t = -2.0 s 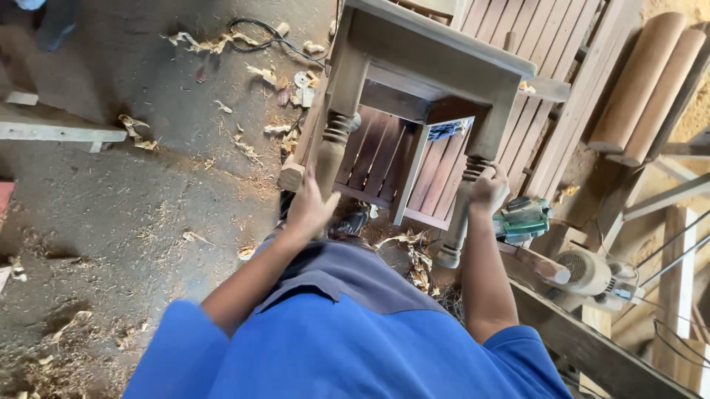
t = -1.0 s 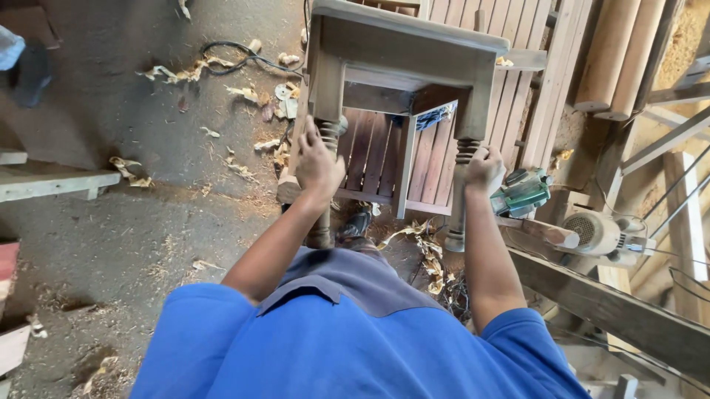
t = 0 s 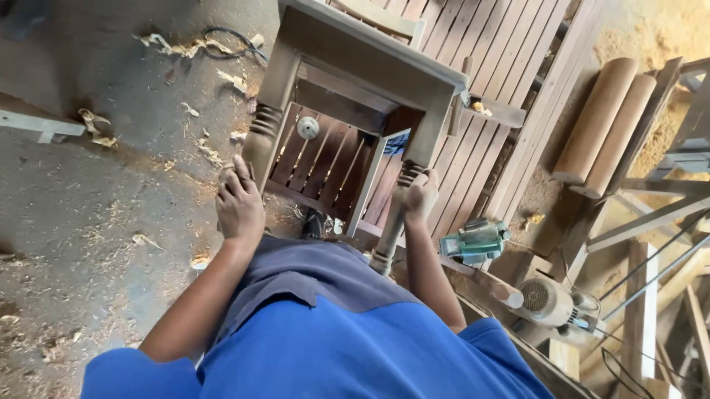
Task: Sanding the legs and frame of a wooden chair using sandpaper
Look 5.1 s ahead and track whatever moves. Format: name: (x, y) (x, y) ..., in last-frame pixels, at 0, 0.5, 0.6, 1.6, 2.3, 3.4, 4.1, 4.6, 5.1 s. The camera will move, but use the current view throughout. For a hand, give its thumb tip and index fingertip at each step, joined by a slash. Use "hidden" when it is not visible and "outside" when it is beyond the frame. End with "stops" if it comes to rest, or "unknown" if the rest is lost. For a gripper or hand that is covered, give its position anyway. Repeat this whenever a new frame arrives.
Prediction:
folded brown sandpaper: (235, 171) (240, 158) (240, 155) (243, 113) (235, 141) hidden (243, 128) (248, 120) (241, 158)
left hand: (250, 188)/(234, 153) (264, 172)/(241, 146) (258, 196)/(232, 171) (257, 117)/(243, 105) (266, 169)/(241, 134) (282, 154)/(258, 132) (274, 155)/(247, 123) (258, 139)/(242, 116) (270, 182)/(245, 145)
right hand: (425, 174)/(421, 170) (424, 173)/(420, 170) (424, 174)/(421, 169) (425, 176)/(420, 174) (427, 181)/(425, 179) (397, 181)/(418, 182) stops

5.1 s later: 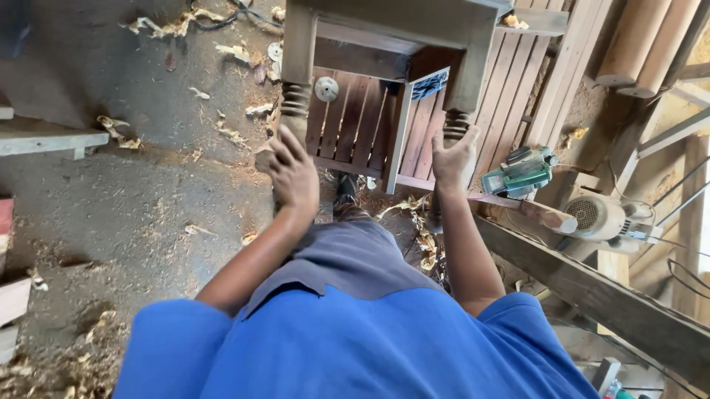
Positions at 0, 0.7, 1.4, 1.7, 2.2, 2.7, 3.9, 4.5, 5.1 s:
folded brown sandpaper: (278, 142) (275, 96) (279, 110) (272, 135) (282, 91) (281, 130) (275, 161) (280, 169) (283, 157)
left hand: (312, 159)/(281, 128) (314, 103)/(262, 79) (313, 126)/(267, 92) (309, 155)/(271, 116) (315, 110)/(268, 75) (310, 157)/(271, 118) (303, 175)/(272, 144) (308, 189)/(273, 158) (303, 169)/(304, 130)

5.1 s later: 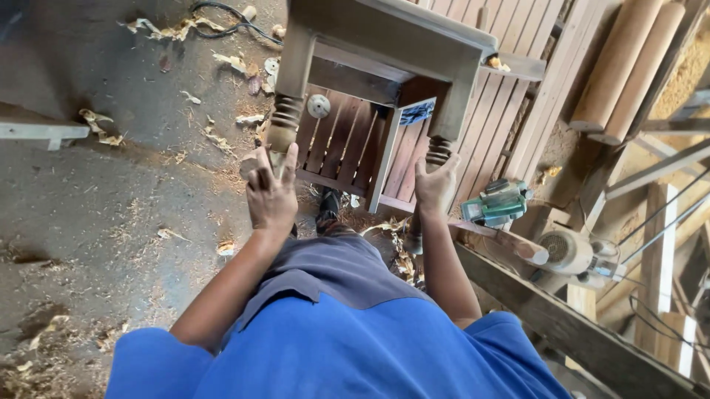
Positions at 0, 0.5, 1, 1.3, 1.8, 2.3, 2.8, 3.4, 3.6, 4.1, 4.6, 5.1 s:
folded brown sandpaper: (267, 166) (282, 61) (278, 141) (261, 115) (264, 174) (256, 187) (218, 190) (265, 138) (284, 139) (317, 109) (311, 73) (299, 121)
left hand: (285, 180)/(291, 142) (313, 72)/(293, 30) (299, 157)/(276, 122) (262, 125)/(249, 98) (267, 169)/(260, 175) (248, 182)/(230, 166) (209, 181)/(223, 176) (258, 146)/(250, 119) (278, 135)/(269, 132) (307, 116)/(294, 98) (313, 80)/(291, 79) (302, 146)/(254, 125)
right hand: (420, 157)/(455, 155) (424, 157)/(445, 154) (420, 158)/(444, 155) (419, 162)/(448, 152) (278, 181)/(271, 163) (248, 191)/(246, 172) (219, 208)/(219, 185) (263, 160)/(259, 137) (293, 150)/(296, 130) (320, 124)/(326, 110) (312, 90)/(310, 73) (286, 123)/(285, 91)

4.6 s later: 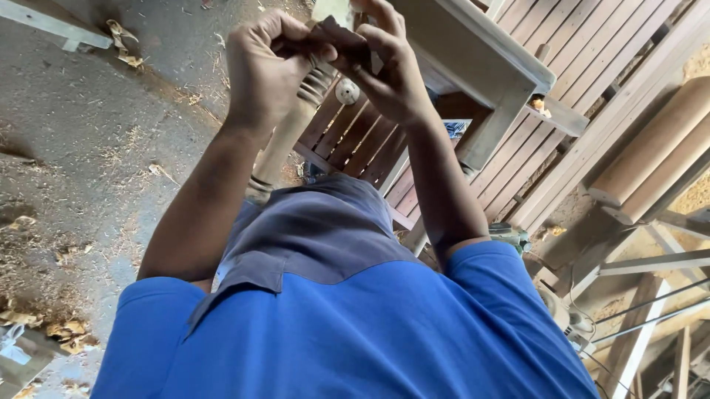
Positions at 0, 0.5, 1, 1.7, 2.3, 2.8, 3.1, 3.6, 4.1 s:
folded brown sandpaper: (338, 42) (312, 95) (307, 79) (282, 72) (291, 52) (289, 67) (296, 70) (292, 64) (292, 71)
left hand: (339, 52)/(315, 41) (310, 124)/(265, 85) (297, 132)/(278, 117) (296, 137)/(279, 115) (295, 133)/(277, 108) (297, 133)/(279, 118) (299, 135)/(280, 116) (302, 133)/(278, 112) (296, 134)/(281, 114)
right hand: (334, 61)/(338, 43) (298, 92)/(307, 57) (289, 81)/(291, 39) (268, 72)/(282, 68) (273, 59)/(283, 54) (272, 76)/(293, 65) (279, 79)/(290, 74) (278, 65)/(283, 55) (280, 74)/(278, 62)

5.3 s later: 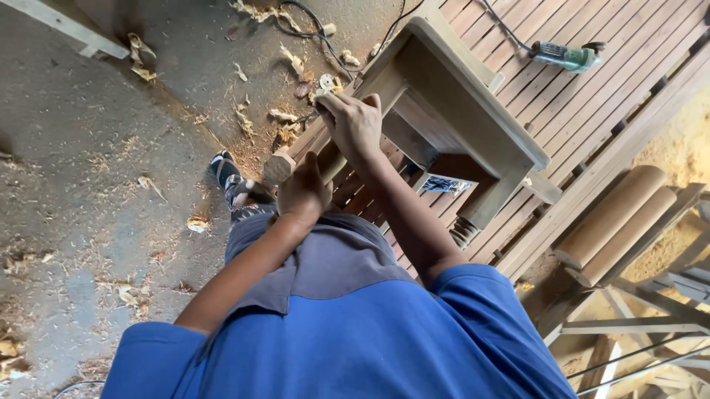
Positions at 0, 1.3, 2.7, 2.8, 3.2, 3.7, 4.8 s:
folded brown sandpaper: (326, 106) (335, 128) (325, 112) (340, 127) (339, 116) (349, 130) (329, 117)
right hand: (322, 112)/(321, 101) (329, 134)/(324, 115) (323, 118)/(318, 104) (334, 131)/(331, 114) (331, 121)/(329, 103) (344, 132)/(341, 113) (331, 124)/(323, 108)

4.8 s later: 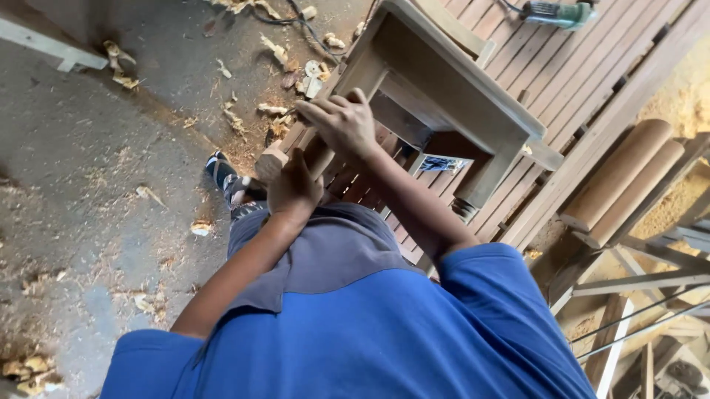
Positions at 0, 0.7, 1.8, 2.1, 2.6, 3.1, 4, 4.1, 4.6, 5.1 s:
folded brown sandpaper: (307, 115) (329, 133) (307, 113) (320, 118) (305, 112) (304, 105) (336, 135) (365, 175) (427, 198) (441, 204)
left hand: (317, 172)/(301, 159) (317, 176)/(299, 160) (318, 174)/(301, 162) (321, 175)/(303, 161) (316, 172)/(303, 167) (318, 175)/(302, 161) (321, 171)/(302, 156) (329, 167)/(307, 151) (355, 145)/(338, 127) (355, 148)/(330, 124)
right hand: (311, 122)/(300, 106) (323, 137)/(319, 115) (307, 121)/(301, 99) (320, 129)/(314, 111) (313, 119)/(301, 101) (314, 115)/(297, 98) (342, 147)/(335, 130) (367, 176)/(362, 165) (423, 196)/(425, 190) (438, 197)/(438, 197)

